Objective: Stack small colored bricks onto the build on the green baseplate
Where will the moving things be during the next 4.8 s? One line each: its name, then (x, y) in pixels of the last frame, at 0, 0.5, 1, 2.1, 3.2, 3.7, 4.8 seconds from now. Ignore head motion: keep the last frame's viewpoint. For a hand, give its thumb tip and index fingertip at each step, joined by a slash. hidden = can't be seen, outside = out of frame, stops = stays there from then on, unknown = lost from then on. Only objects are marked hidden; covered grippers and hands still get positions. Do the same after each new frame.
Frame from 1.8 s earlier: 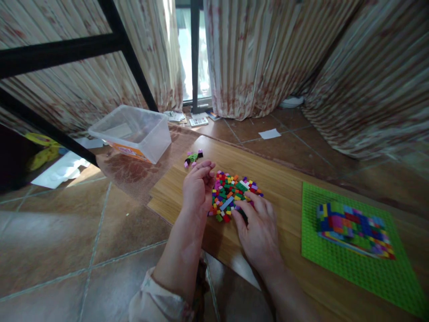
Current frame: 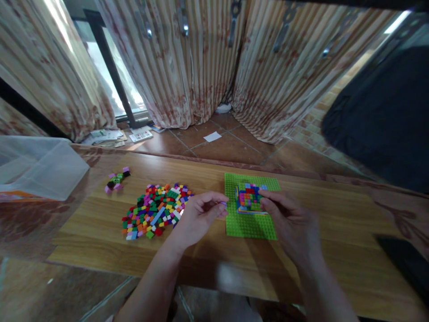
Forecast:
small lilac brick: (224, 204) (231, 207) (231, 208) (245, 206) (244, 208) (244, 208) hidden
small dark green brick: (259, 197) (248, 206) (248, 207) (252, 201) hidden hidden hidden
left hand: (229, 208)/(229, 203) (234, 209)/(235, 207) (234, 209)/(235, 209) (243, 208)/(244, 210) (234, 207)/(240, 193) (235, 211)/(238, 188) (235, 222)/(245, 189)
right hand: (262, 201)/(257, 196) (251, 207)/(247, 207) (252, 206)/(249, 209) (256, 197)/(265, 185) unknown

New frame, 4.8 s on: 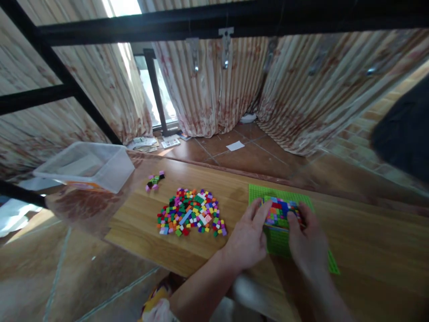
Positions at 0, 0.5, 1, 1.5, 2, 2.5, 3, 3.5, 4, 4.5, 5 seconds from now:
small orange brick: hidden hidden hidden (207, 225) (228, 205) (243, 205) (288, 194) (280, 198) stops
left hand: (260, 234)/(272, 201) (217, 198)/(218, 183) (191, 192)/(192, 183) (198, 194)/(200, 187) (228, 202)/(231, 200) (243, 205)/(244, 202) (248, 206)/(247, 203) (247, 205)/(246, 202) (247, 206)/(247, 203) (228, 192)/(228, 189) (193, 181)/(193, 181)
right hand: (293, 211)/(299, 201) (237, 226)/(231, 214) (209, 221)/(203, 216) (210, 223)/(208, 225) (232, 209)/(232, 204) (247, 209)/(243, 203) (291, 196)/(287, 194) (282, 198)/(278, 197) (280, 199)/(276, 199) (310, 198)/(306, 193) (224, 232)/(222, 228)

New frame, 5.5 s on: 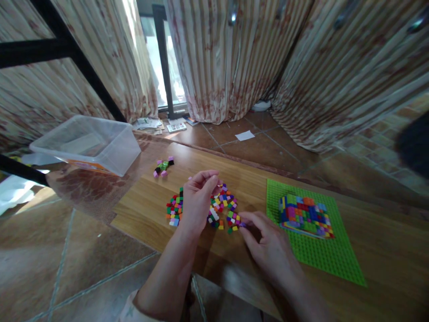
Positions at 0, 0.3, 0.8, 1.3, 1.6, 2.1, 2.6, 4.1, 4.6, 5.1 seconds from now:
small purple brick: (242, 224) (264, 215) (280, 216) (293, 219) (337, 207) (314, 201) (319, 200) hidden hidden hidden
left hand: (222, 177)/(220, 175) (264, 206)/(263, 200) (285, 214)/(279, 203) (296, 219)/(289, 205) (296, 215)/(288, 206) (290, 212)/(282, 205) (289, 212)/(283, 205) (293, 227)/(288, 209) (239, 180)/(238, 178) (224, 176)/(222, 174)
right hand: (244, 227)/(237, 218) (263, 218)/(261, 205) (283, 220)/(277, 210) (292, 223)/(287, 216) (331, 209)/(329, 203) (312, 203)/(310, 196) (327, 199)/(315, 196) (328, 199)/(314, 200) (261, 222)/(254, 220) (237, 222)/(233, 217)

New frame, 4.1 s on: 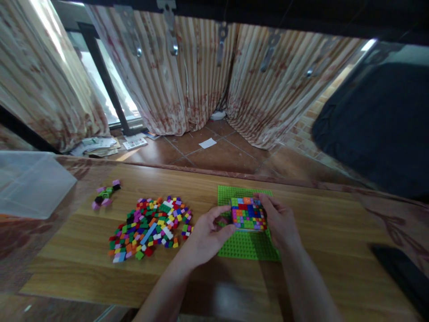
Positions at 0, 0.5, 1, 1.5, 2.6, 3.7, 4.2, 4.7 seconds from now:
small lime green brick: hidden hidden hidden (191, 231) (184, 228) (181, 230) (245, 198) (240, 199)
left hand: (236, 227)/(234, 210) (182, 196)/(183, 193) (165, 194)/(166, 192) (159, 195)/(161, 194) (166, 197)/(167, 196) (173, 197)/(172, 195) (205, 204)/(204, 199) (233, 217)/(236, 200)
right hand: (259, 194)/(253, 196) (205, 232)/(199, 232) (190, 237)/(187, 233) (191, 235)/(188, 227) (186, 232)/(183, 229) (181, 234)/(178, 234) (247, 201)/(246, 197) (243, 200)/(240, 197)

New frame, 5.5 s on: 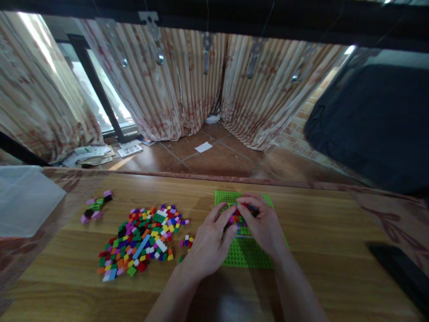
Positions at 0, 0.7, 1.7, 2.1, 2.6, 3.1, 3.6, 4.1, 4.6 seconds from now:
long light blue brick: (141, 247) (141, 247) (141, 247) (141, 247) (141, 247) (141, 247) (141, 247) (141, 247) (147, 254)
left hand: (235, 227)/(239, 209) (236, 227)/(238, 207) (183, 203)/(192, 196) (145, 198)/(159, 195) (114, 204)/(129, 201) (108, 206)/(122, 203) (88, 211)/(101, 207) (81, 214)/(96, 210) (85, 215)/(96, 210)
right hand: (241, 205)/(237, 202) (241, 205)/(237, 203) (238, 225)/(231, 220) (192, 249)/(190, 240) (170, 251)/(167, 242) (169, 251)/(167, 246) (142, 271)/(135, 261) (151, 259)/(145, 257) (147, 266)/(140, 261)

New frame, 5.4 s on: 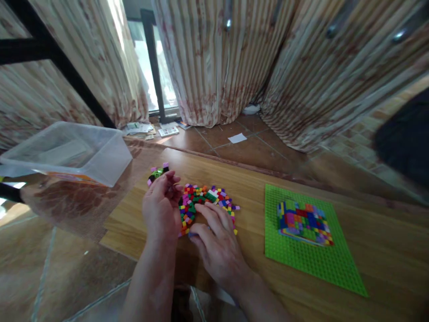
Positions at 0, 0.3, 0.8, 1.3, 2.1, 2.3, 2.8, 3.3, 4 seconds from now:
long light blue brick: (223, 221) (236, 220) (363, 204) (331, 208) (323, 216) (322, 217) stops
left hand: (169, 173)/(172, 174) (185, 174)/(188, 173) (264, 197)/(260, 191) (284, 214)/(280, 205) (286, 216)/(286, 212) (285, 215)/(286, 212) (291, 220)/(293, 211) (292, 222)/(295, 212) (264, 192)/(262, 188)
right hand: (196, 234)/(191, 234) (230, 226)/(225, 218) (362, 208)/(352, 195) (338, 212)/(327, 204) (330, 215)/(318, 211) (328, 212)/(317, 208) (322, 210)/(314, 206) (320, 211)/(312, 205) (349, 218)/(338, 211)

